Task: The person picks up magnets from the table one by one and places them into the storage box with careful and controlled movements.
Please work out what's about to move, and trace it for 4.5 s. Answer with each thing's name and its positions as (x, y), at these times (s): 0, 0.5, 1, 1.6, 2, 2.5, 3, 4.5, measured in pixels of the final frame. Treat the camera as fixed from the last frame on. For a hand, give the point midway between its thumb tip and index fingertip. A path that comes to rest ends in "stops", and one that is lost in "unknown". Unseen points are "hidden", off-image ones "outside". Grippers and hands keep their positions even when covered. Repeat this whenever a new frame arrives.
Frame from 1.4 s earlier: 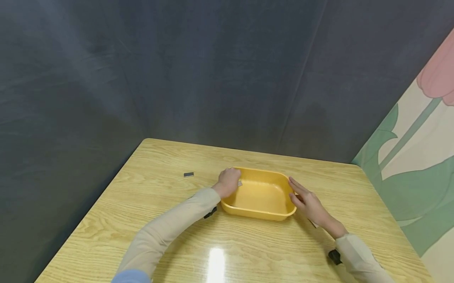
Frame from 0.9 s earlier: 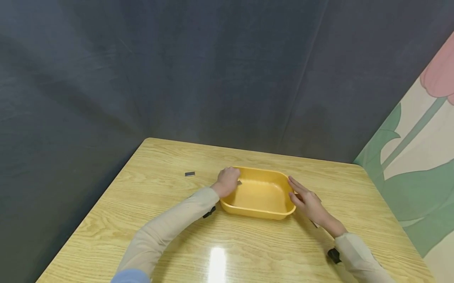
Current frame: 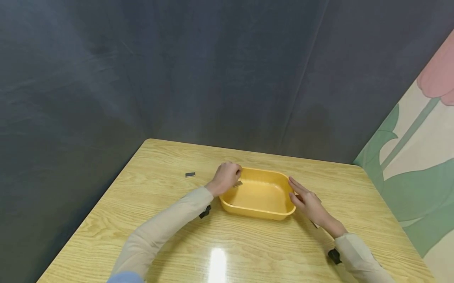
left hand: (244, 175) (239, 169) (229, 167) (214, 168) (208, 167) (201, 171) (199, 174) (195, 176)

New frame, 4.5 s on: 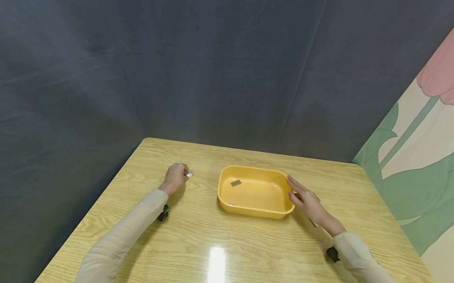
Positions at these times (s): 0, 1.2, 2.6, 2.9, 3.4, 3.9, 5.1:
small gray rectangular magnet: (189, 175) (191, 175) (196, 170) (198, 168) (202, 164) (205, 162) (216, 159)
left hand: (193, 175) (196, 176) (200, 171) (202, 169) (205, 165) (209, 162) (219, 159)

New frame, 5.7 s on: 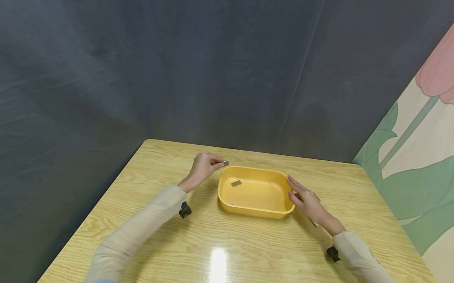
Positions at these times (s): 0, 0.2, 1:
small gray rectangular magnet: (226, 164) (229, 165) (239, 171)
left hand: (230, 163) (233, 165) (243, 171)

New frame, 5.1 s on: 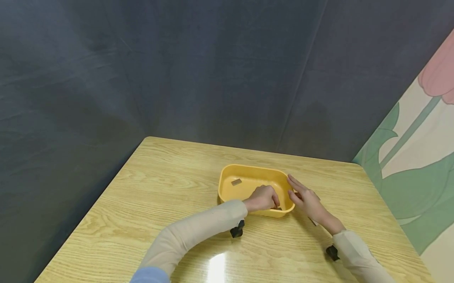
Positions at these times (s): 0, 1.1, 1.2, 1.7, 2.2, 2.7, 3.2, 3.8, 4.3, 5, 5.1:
left hand: (282, 205) (283, 201) (284, 200) (278, 193) (270, 190) (262, 186) (254, 181) (244, 179) (238, 176) (233, 173) (233, 173)
right hand: (293, 185) (293, 186) (293, 186) (293, 185) (294, 185) (297, 188) (300, 190) (307, 196) (309, 202) stops

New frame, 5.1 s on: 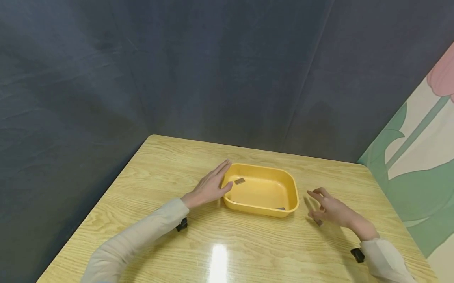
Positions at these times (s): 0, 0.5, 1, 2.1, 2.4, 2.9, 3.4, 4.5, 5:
right hand: (313, 203) (313, 211) (317, 219) (321, 219) stops

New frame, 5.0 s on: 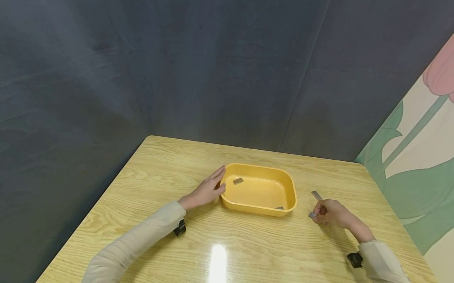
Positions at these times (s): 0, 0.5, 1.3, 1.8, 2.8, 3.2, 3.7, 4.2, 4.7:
longer gray rectangular magnet: (313, 215) (313, 214) (311, 209) (311, 206) (308, 193) (307, 189) (304, 183) (300, 180) (294, 179)
right hand: (320, 218) (320, 217) (319, 209) (319, 206) (314, 192) (315, 188) (313, 181) (307, 180) (302, 178)

